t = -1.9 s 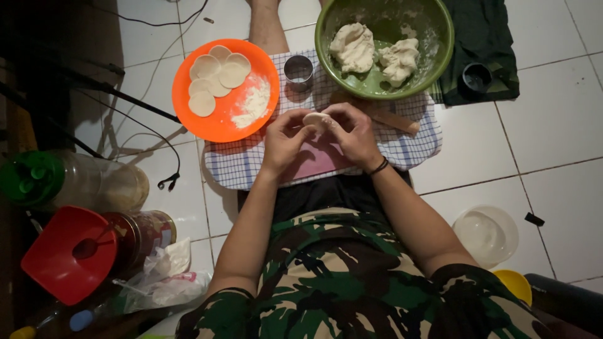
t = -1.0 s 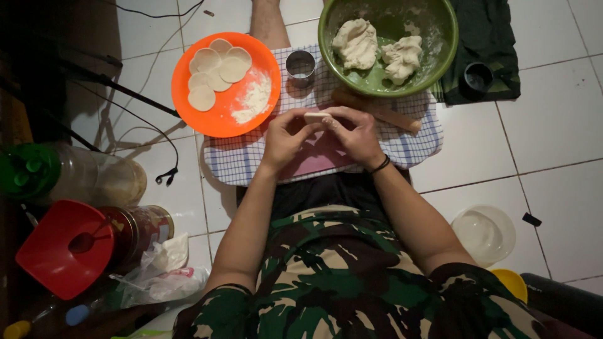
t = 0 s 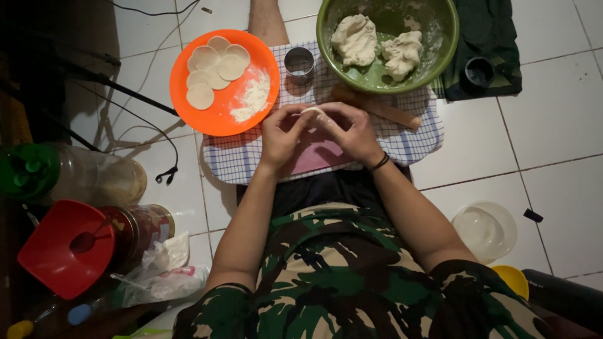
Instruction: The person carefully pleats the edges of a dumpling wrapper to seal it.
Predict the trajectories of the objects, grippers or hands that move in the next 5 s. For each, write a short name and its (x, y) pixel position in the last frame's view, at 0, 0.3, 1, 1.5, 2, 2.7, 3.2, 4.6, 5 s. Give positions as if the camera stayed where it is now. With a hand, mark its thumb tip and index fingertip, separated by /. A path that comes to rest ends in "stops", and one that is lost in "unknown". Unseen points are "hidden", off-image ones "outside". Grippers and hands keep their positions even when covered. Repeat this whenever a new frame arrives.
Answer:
left hand: (314, 114)/(312, 111) (313, 115)/(311, 111) (315, 118)/(316, 111) (310, 115)/(307, 111) (317, 122)/(310, 101) (313, 115)/(310, 102) (319, 129)/(310, 97) (311, 114)/(310, 116) (326, 133)/(318, 113)
right hand: (316, 118)/(314, 109) (319, 117)/(316, 106) (324, 117)/(323, 113) (319, 117)/(316, 114) (324, 115)/(319, 112) (319, 117)/(317, 115) (316, 117)/(312, 113) (320, 120)/(318, 117) (328, 113)/(325, 109)

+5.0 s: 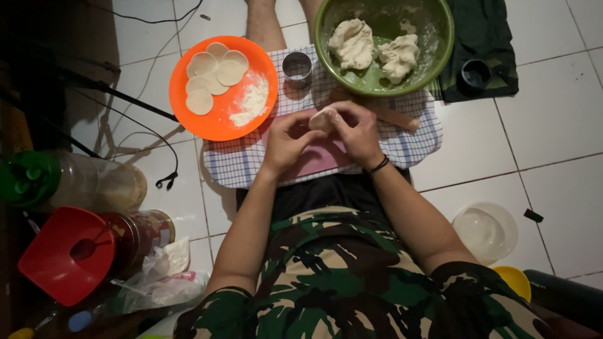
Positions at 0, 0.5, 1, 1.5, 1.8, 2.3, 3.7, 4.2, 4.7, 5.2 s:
left hand: (325, 133)/(317, 113) (307, 119)/(307, 112) (310, 117)/(305, 108) (314, 118)/(312, 110) (320, 131)/(310, 95) (316, 121)/(315, 110) (300, 110)/(300, 106) (313, 124)/(310, 109) (316, 122)/(313, 113) (316, 118)/(316, 116)
right hand: (327, 113)/(324, 110) (322, 120)/(320, 116) (316, 123)/(314, 114) (314, 125)/(312, 112) (325, 117)/(321, 115) (317, 118)/(314, 113) (316, 124)/(313, 113) (321, 119)/(320, 113) (322, 119)/(320, 120) (322, 116)/(320, 111)

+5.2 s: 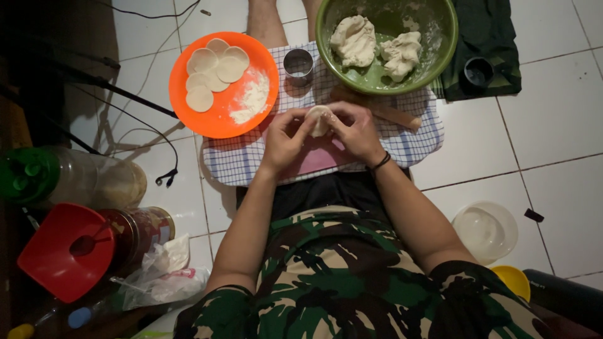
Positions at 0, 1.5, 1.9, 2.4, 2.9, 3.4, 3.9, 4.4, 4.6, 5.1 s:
left hand: (318, 117)/(317, 115) (311, 117)/(306, 111) (313, 116)/(303, 105) (308, 111)/(303, 106) (318, 118)/(309, 105) (321, 123)/(314, 108) (321, 126)/(316, 107) (320, 120)/(317, 112) (330, 133)/(325, 117) (326, 131)/(324, 124)
right hand: (323, 115)/(322, 110) (314, 126)/(316, 103) (322, 118)/(319, 109) (317, 119)/(317, 109) (320, 114)/(317, 109) (325, 117)/(322, 113) (324, 116)/(320, 112) (322, 116)/(318, 110) (328, 116)/(327, 113) (328, 116)/(326, 112)

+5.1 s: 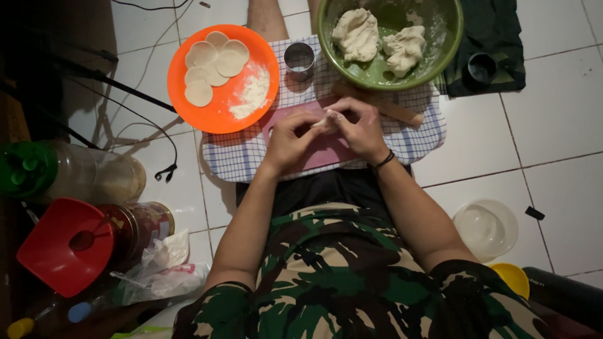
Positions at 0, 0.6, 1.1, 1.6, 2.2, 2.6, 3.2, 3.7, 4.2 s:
round white dough wrapper: (326, 121) (318, 119) (327, 115) (326, 111) (314, 113) (323, 119) (325, 115) (318, 114) (314, 120)
left hand: (326, 130)/(324, 123) (318, 118)/(313, 108) (318, 117)/(317, 113) (323, 122)/(315, 105) (313, 113)/(306, 104) (308, 115)/(311, 113) (315, 113)/(316, 110) (304, 109)/(305, 104) (316, 124)/(313, 115)
right hand: (329, 114)/(326, 111) (318, 132)/(315, 114) (322, 120)/(319, 113) (329, 112)/(323, 108) (318, 120)/(317, 111) (325, 119)/(322, 114) (326, 117)/(325, 109) (322, 119)/(320, 105) (321, 123)/(318, 113)

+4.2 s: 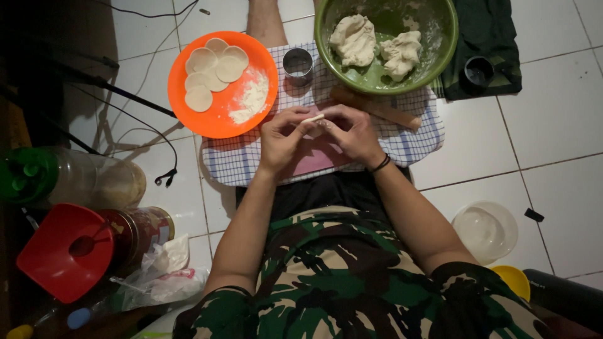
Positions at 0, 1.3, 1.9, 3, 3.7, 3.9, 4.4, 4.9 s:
left hand: (316, 125)/(312, 117) (312, 115)/(311, 104) (307, 112)/(307, 105) (318, 119)/(321, 113) (318, 121)/(318, 110) (311, 116)/(307, 105) (316, 120)/(316, 111) (316, 120)/(322, 117)
right hand: (321, 125)/(318, 114) (310, 131)/(311, 99) (323, 117)/(326, 92) (313, 139)/(311, 97) (314, 136)/(315, 88) (313, 128)/(320, 88) (315, 136)/(313, 89) (309, 142)/(308, 94)

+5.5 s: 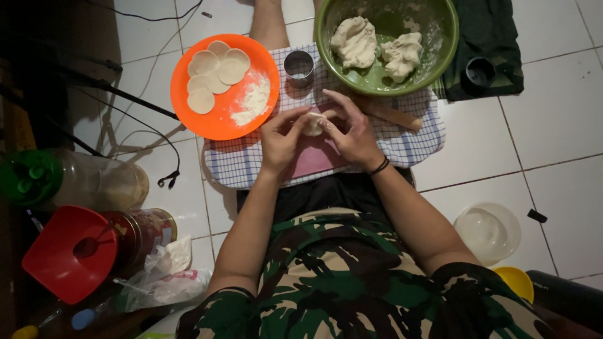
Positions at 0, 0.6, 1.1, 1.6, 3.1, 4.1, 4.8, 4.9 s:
left hand: (304, 113)/(302, 105) (314, 119)/(306, 110) (309, 116)/(307, 111) (316, 121)/(317, 105) (311, 117)/(311, 109) (309, 121)/(317, 111) (312, 123)/(320, 113) (315, 122)/(313, 110)
right hand: (317, 123)/(323, 89) (314, 134)/(315, 98) (316, 130)/(320, 98) (313, 138)/(311, 103) (313, 135)/(315, 98) stops

